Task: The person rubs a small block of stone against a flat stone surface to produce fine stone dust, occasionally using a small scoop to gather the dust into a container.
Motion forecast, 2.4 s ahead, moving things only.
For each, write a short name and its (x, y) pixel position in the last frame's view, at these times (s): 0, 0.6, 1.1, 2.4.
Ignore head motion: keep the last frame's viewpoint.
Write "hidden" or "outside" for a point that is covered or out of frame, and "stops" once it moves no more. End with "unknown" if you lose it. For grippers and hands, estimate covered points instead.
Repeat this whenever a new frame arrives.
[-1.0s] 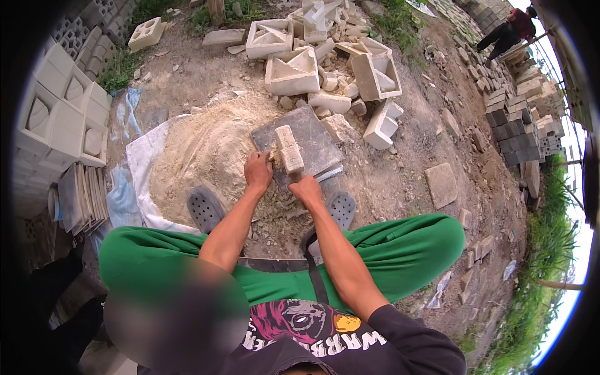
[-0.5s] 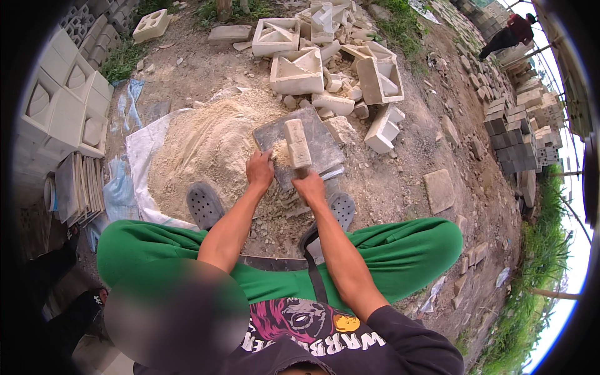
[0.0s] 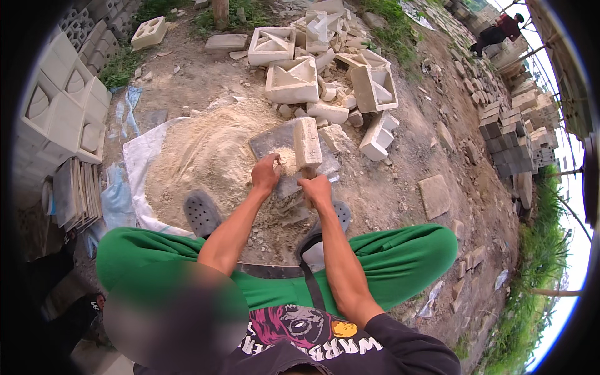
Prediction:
dusty block-shaped mallet: (307, 143) (300, 150) (298, 155) (302, 140)

